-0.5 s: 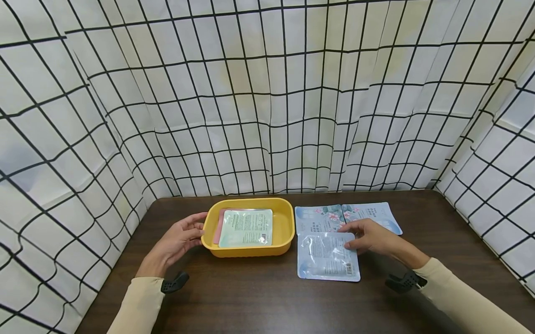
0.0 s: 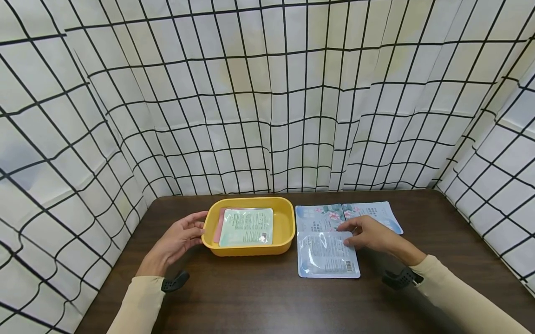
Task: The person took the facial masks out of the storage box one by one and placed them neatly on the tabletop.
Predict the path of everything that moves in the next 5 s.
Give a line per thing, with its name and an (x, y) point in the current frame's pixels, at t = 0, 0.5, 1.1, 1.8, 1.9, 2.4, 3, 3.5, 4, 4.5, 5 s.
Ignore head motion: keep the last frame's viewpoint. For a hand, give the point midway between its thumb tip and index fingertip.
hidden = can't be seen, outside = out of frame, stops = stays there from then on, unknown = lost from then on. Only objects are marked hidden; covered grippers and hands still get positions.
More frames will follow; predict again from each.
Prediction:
right hand: (330, 236) (331, 223) (309, 211) (272, 205) (268, 205) (258, 206) (249, 207) (247, 208) (245, 210) (243, 216) (242, 223)

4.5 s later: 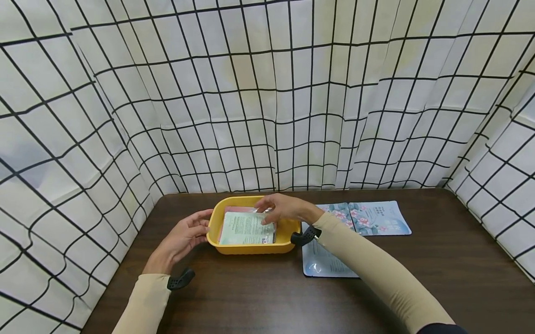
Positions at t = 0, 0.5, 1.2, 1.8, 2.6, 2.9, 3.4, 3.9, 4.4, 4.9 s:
pale green facial mask packet: (247, 228) (245, 227) (252, 222) (263, 216) (289, 215) (302, 217) (326, 220) (347, 227) (372, 241) (392, 252)
right hand: (248, 214) (247, 221) (255, 209) (268, 202) (295, 201) (309, 203) (333, 206) (353, 213) (377, 224) (397, 236)

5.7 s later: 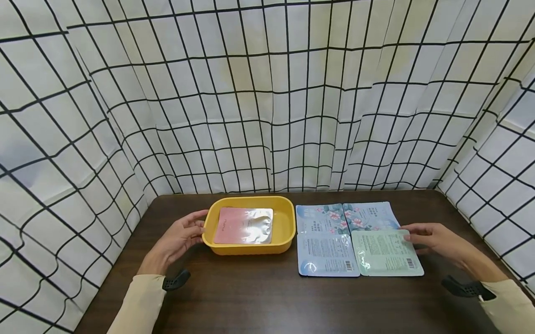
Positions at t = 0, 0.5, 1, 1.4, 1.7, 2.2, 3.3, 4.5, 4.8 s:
right hand: (389, 232) (381, 216) (356, 205) (341, 201) (331, 199) (305, 197) (256, 203) (243, 212) (244, 215)

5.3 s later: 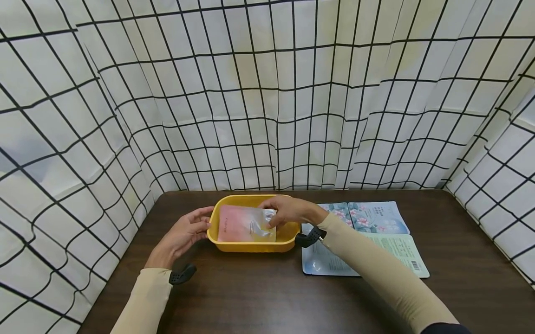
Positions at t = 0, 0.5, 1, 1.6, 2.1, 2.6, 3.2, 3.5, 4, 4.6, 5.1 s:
pink and silver facial mask packet: (247, 225) (249, 223) (254, 219) (261, 217) (264, 214) (273, 210) (289, 215) (297, 214) (311, 224) (329, 250) (337, 271)
right hand: (251, 220) (252, 212) (256, 205) (262, 198) (267, 195) (279, 190) (295, 197) (307, 195) (322, 206) (339, 229) (346, 250)

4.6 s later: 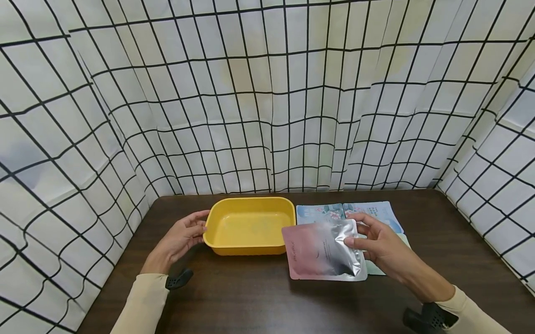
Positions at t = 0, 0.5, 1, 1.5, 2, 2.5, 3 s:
pink and silver facial mask packet: (324, 250) (333, 272) (337, 292) (336, 299) (337, 301) (336, 305) (337, 306)
right hand: (334, 229) (341, 250) (342, 264) (344, 273) stops

